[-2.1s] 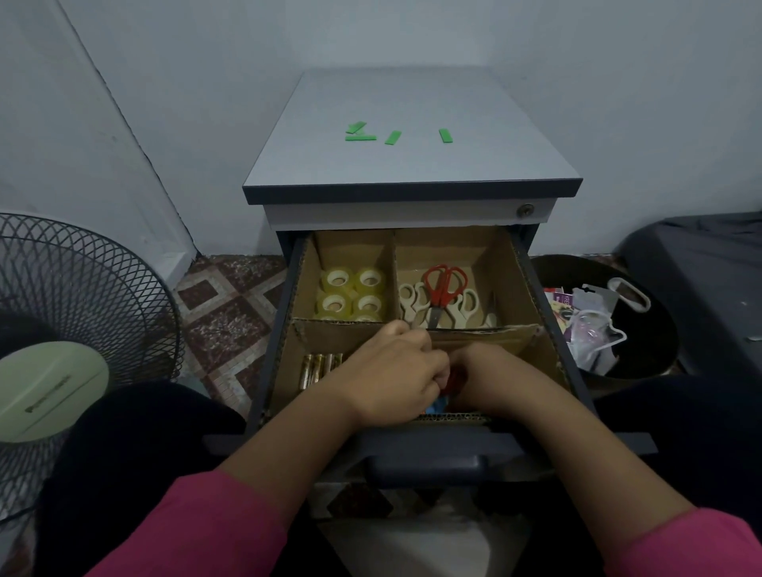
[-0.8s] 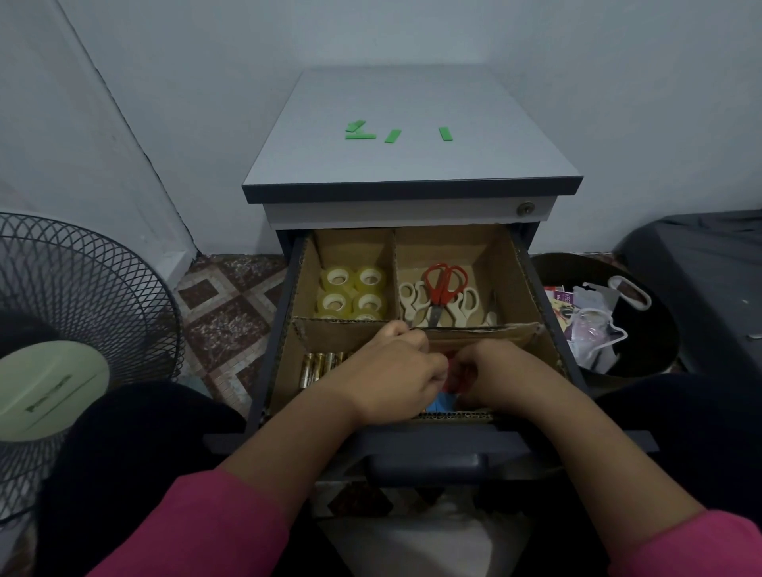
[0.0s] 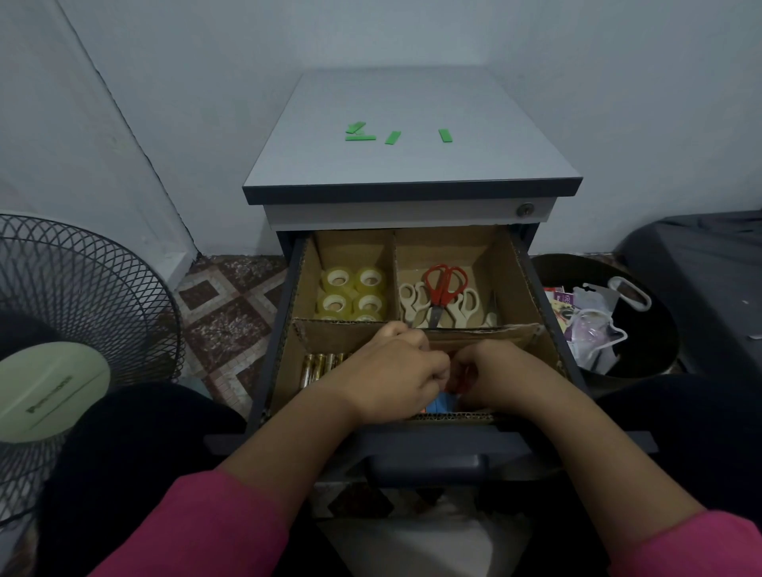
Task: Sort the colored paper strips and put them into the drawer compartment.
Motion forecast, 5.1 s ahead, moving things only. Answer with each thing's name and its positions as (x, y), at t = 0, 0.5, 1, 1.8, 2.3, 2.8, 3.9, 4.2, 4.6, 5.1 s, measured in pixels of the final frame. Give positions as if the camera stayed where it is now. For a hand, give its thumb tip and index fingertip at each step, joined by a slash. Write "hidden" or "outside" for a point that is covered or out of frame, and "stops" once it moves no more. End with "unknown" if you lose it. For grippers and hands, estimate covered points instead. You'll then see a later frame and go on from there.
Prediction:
green paper strip: (445, 136) (445, 136) (445, 136) (445, 136) (445, 136) (445, 136) (435, 130) (433, 128) stops
left hand: (446, 372)/(447, 379) (447, 373)/(446, 380) (445, 372)/(449, 380) (440, 369)/(448, 376) (433, 358)/(448, 360) (431, 323)/(454, 317) (347, 126)/(346, 129) (351, 127)/(351, 136) (352, 110)/(341, 134) (364, 130)/(348, 132)
right hand: (455, 400)/(453, 391) (449, 395)/(451, 389) (447, 397)/(451, 389) (445, 384)/(449, 384) (443, 368)/(441, 371) (446, 319)/(440, 322) (445, 123)/(457, 141) (440, 123)/(445, 132) (436, 121)/(441, 122) (436, 122)/(439, 126)

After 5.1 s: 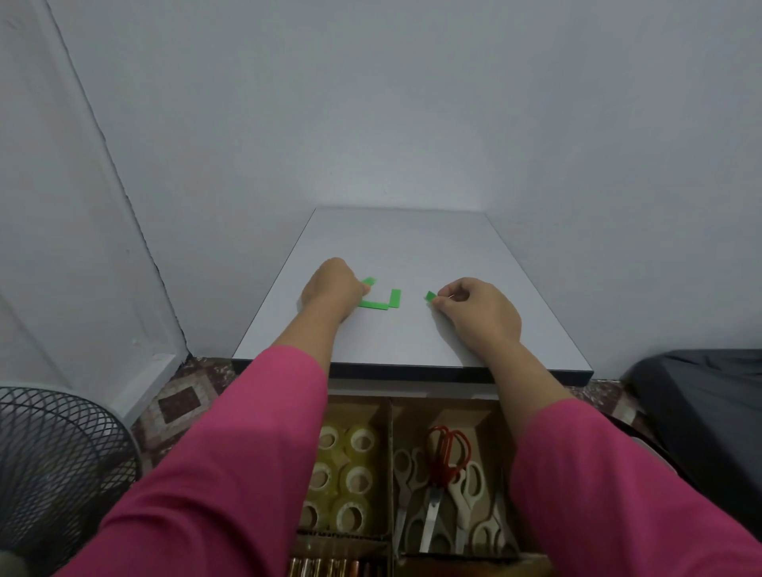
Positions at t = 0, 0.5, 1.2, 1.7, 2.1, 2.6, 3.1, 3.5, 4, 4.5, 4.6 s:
green paper strip: (431, 297) (430, 296) (431, 296) (430, 297) (430, 295) (399, 289) (396, 301) (412, 344) outside outside outside
green paper strip: (394, 297) (394, 297) (394, 297) (394, 297) (394, 297) (394, 297) (399, 307) (420, 351) outside outside outside
green paper strip: (374, 306) (374, 306) (374, 306) (374, 306) (376, 307) (371, 292) (369, 297) (387, 336) (400, 562) outside outside
green paper strip: (369, 282) (369, 282) (374, 287) (377, 282) (373, 301) (369, 288) (368, 293) (385, 329) (399, 544) (432, 569) outside
green paper strip: (364, 283) (365, 277) (372, 287) (376, 280) (371, 298) (368, 286) (366, 289) (382, 322) (396, 535) (429, 562) outside
left hand: (366, 285)/(350, 283) (363, 283)/(361, 280) (374, 289)/(353, 282) (373, 292)/(371, 285) (371, 310)/(367, 303) (367, 294)/(364, 285) (366, 296)/(364, 289) (382, 329)/(380, 322) (399, 546)/(403, 544) (424, 570)/(427, 557) outside
right hand: (438, 292)/(440, 294) (437, 292)/(440, 294) (436, 293)/(439, 296) (437, 292)/(439, 296) (436, 291)/(438, 293) (403, 284)/(407, 290) (396, 303)/(423, 293) (411, 353)/(431, 338) outside outside outside

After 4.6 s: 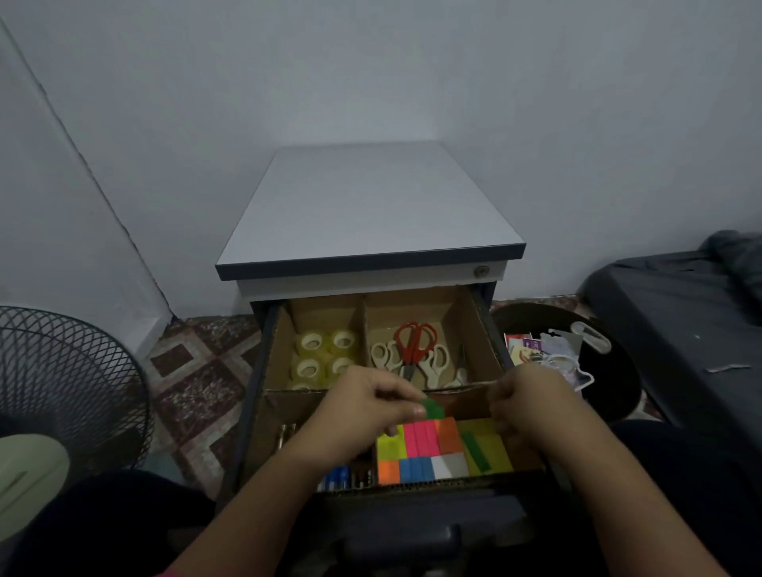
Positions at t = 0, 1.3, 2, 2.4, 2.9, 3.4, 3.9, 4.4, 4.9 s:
right hand: (500, 403)/(495, 413) (484, 419)/(477, 422) (457, 438)/(444, 440) (443, 454)/(436, 452) (443, 460)/(437, 452) (443, 460)/(430, 450) (473, 423)/(466, 423) (440, 458)/(424, 438) (445, 451)/(439, 444)

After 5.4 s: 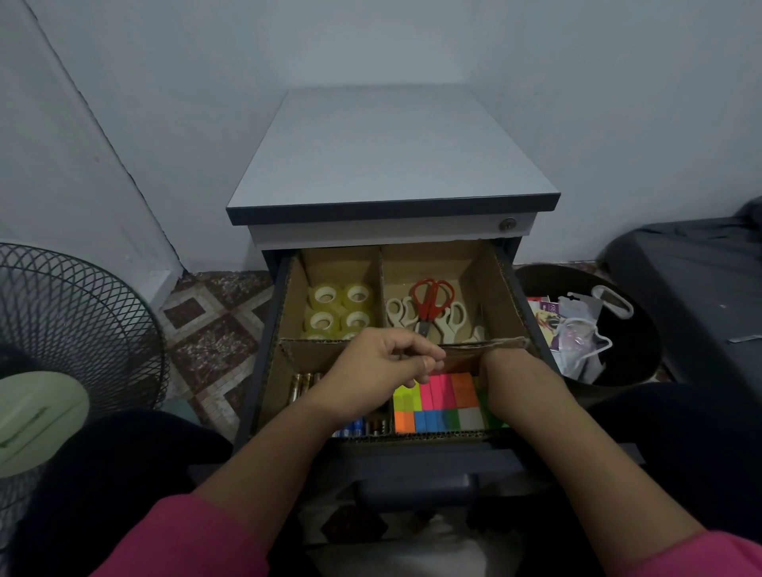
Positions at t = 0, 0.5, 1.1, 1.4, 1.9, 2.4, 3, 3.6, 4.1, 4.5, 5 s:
right hand: (489, 379)/(480, 382) (493, 378)/(485, 384) (498, 375)/(490, 379) (496, 380)/(481, 378) (470, 410)/(457, 406) (468, 411)/(458, 406) (494, 376)/(484, 383) (492, 373)/(490, 384) (478, 397)/(472, 398) (483, 403)/(468, 400) (480, 411)/(468, 405)

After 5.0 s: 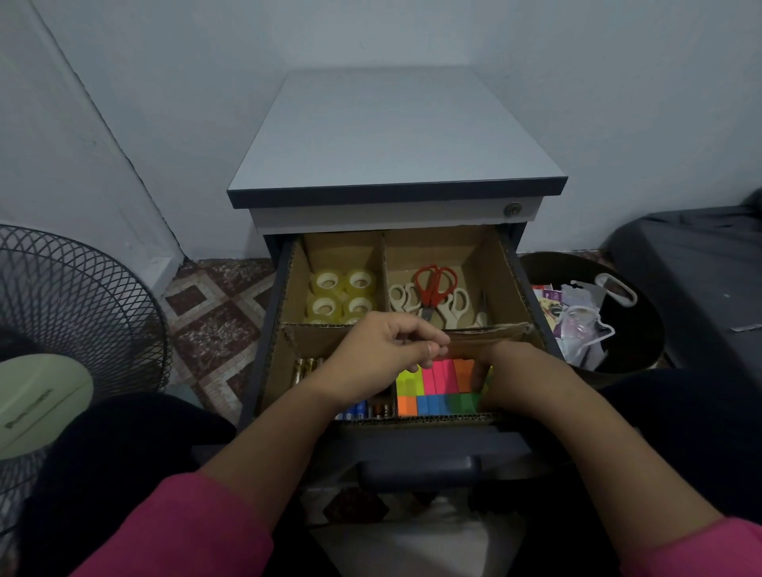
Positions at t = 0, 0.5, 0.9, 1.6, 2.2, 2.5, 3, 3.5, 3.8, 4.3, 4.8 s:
right hand: (483, 396)/(471, 390) (495, 364)/(490, 368) (481, 369)/(482, 379) (503, 359)/(496, 364) (493, 360)/(488, 365) (482, 360)/(478, 369) (474, 386)/(465, 388) (474, 404)/(461, 395) (502, 367)/(492, 369) (503, 363)/(493, 364) (500, 369)/(494, 377)

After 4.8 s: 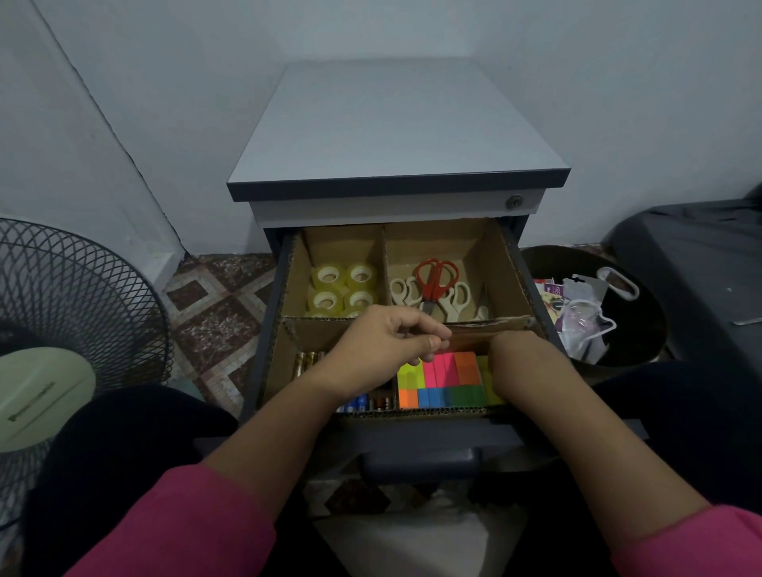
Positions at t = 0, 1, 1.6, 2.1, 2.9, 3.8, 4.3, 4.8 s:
left hand: (436, 340)/(450, 334) (436, 338)/(450, 333) (443, 373)/(483, 383) (442, 373)/(481, 383) (429, 368)/(465, 377) (427, 367)/(469, 374) (429, 361)/(451, 358) (429, 358)/(477, 355)
right hand: (501, 362)/(495, 370) (481, 381)/(475, 382) (473, 398)/(468, 380) (478, 399)/(469, 381) (483, 387)/(474, 376) (469, 366)/(462, 367) (468, 365)/(446, 349) (475, 358)/(475, 360)

